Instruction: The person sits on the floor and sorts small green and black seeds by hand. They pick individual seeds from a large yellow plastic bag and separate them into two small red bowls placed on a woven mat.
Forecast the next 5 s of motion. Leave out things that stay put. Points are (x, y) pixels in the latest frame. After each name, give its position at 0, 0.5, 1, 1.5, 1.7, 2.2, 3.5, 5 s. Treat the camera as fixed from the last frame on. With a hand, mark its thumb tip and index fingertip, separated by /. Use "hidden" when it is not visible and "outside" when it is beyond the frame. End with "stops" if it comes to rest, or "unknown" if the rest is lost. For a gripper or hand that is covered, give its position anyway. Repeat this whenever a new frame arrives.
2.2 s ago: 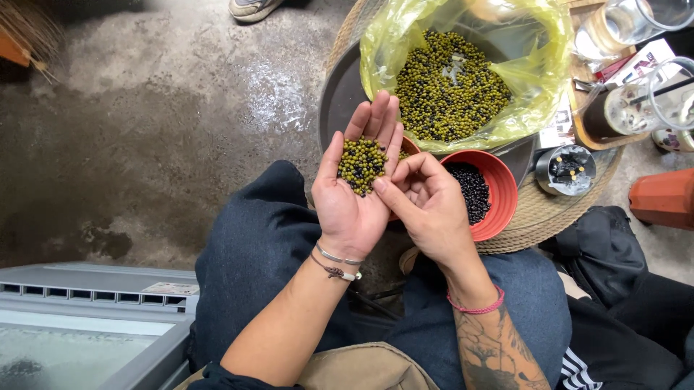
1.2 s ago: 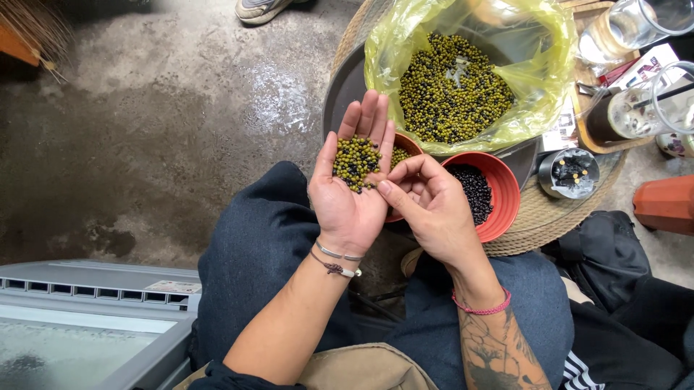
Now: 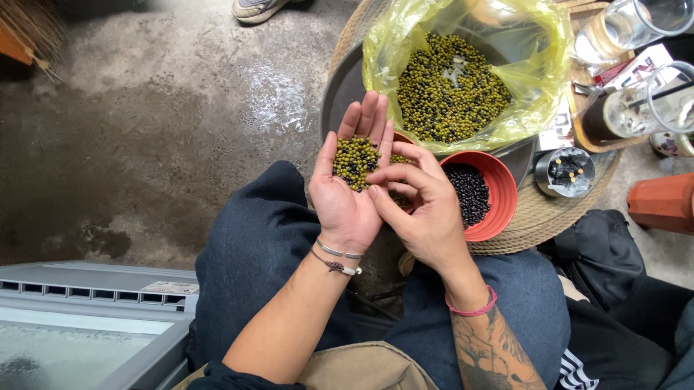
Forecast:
handful of green and black seeds: (355, 161) (355, 159) (366, 163) (364, 164) (366, 165) (366, 163) (362, 160) (376, 167)
left hand: (334, 134)/(356, 106) (335, 132)/(355, 101) (346, 135)/(371, 103) (344, 135)/(371, 104) (346, 135)/(372, 106) (347, 135)/(372, 105) (342, 131)/(364, 101) (358, 138)/(385, 110)
right hand: (373, 189)/(368, 182) (477, 181)/(469, 176) (386, 177)/(392, 161) (383, 181)/(387, 165) (386, 181)/(387, 170) (389, 186)/(397, 182) (382, 179)/(390, 171) (406, 167)/(403, 151)

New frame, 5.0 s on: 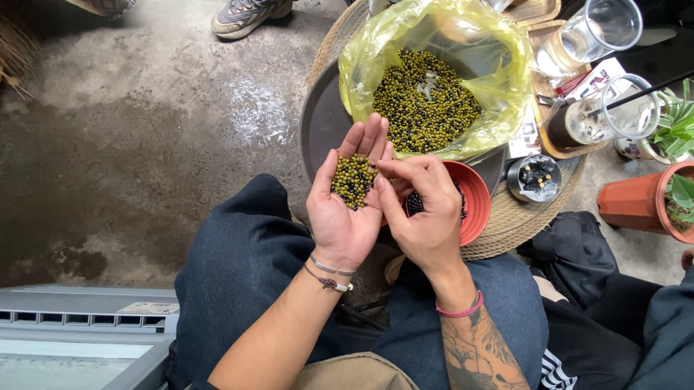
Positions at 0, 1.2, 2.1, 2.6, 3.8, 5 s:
left hand: (335, 152)/(360, 125) (333, 152)/(357, 124) (339, 153)/(363, 129) (325, 146)/(346, 119) (335, 152)/(361, 127) (333, 150)/(359, 125)
right hand: (382, 179)/(379, 164) (373, 193)/(370, 184) (378, 197)/(379, 191) (458, 179)/(462, 182) (366, 198)/(364, 189) (431, 180)/(431, 171)

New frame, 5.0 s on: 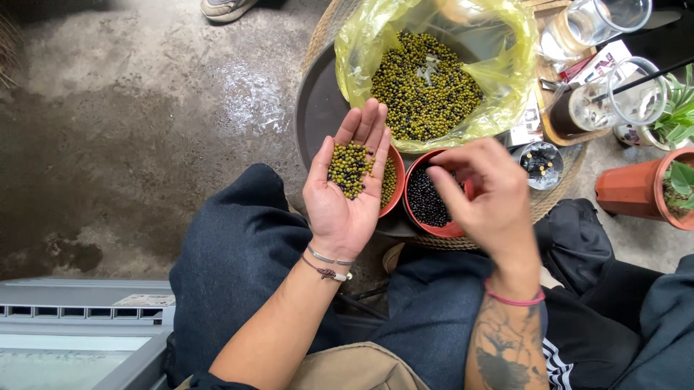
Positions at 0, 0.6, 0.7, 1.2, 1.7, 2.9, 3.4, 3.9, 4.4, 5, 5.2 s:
handful of green and black seeds: (348, 169) (354, 171) (354, 170) (346, 167) (371, 176) (358, 174) (352, 172) (347, 169) stops
left hand: (330, 138)/(357, 112) (338, 140)/(364, 116) (338, 140)/(362, 114) (329, 136)/(354, 109) (358, 145)/(391, 121) (347, 140)/(384, 114) (339, 138)/(374, 111) (334, 135)/(368, 110) (327, 137)/(357, 107) stops
right hand: (432, 170)/(432, 160) (373, 189)/(372, 187) (375, 188)/(372, 187) (443, 173)/(437, 172) (395, 164)/(395, 159) (383, 171)/(384, 187) (381, 178)/(383, 188) (368, 181)/(386, 192) (368, 161)/(388, 178) (371, 164)/(384, 179) (363, 179)/(386, 182)

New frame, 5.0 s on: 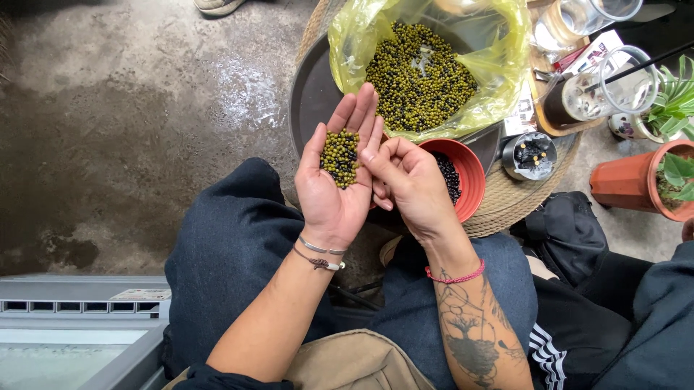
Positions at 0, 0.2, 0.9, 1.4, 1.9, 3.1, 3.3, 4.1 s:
handful of green and black seeds: (340, 157) (338, 157) (338, 155) (334, 154) (337, 155) (334, 150) (330, 146) (335, 151)
left hand: (324, 126)/(353, 97) (321, 124)/(350, 96) (321, 126)/(349, 97) (318, 123)/(344, 93) (321, 123)/(347, 93) (319, 117)/(348, 88) (314, 114)/(343, 86) (320, 119)/(347, 91)
right hand: (366, 153)/(379, 168) (359, 167)/(381, 171) (352, 174)/(380, 170) (349, 174)/(371, 165) (352, 173)/(371, 166) (354, 177)/(366, 129) (363, 171)/(368, 128) (350, 177)/(361, 126)

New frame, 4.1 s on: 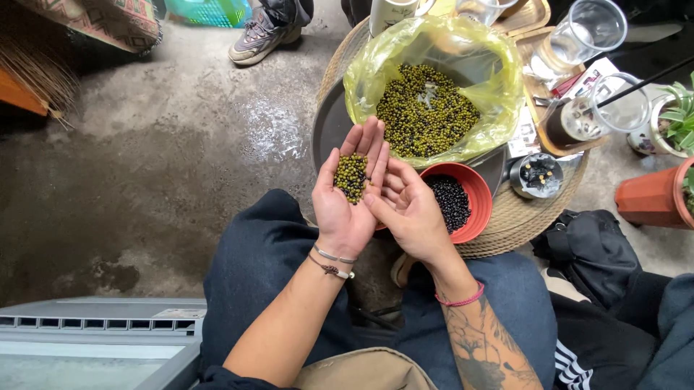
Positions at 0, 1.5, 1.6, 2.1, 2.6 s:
right hand: (364, 198)/(373, 155) (362, 196)/(369, 159) (366, 196)/(370, 159) (370, 187)/(372, 158) (360, 192)/(358, 183)

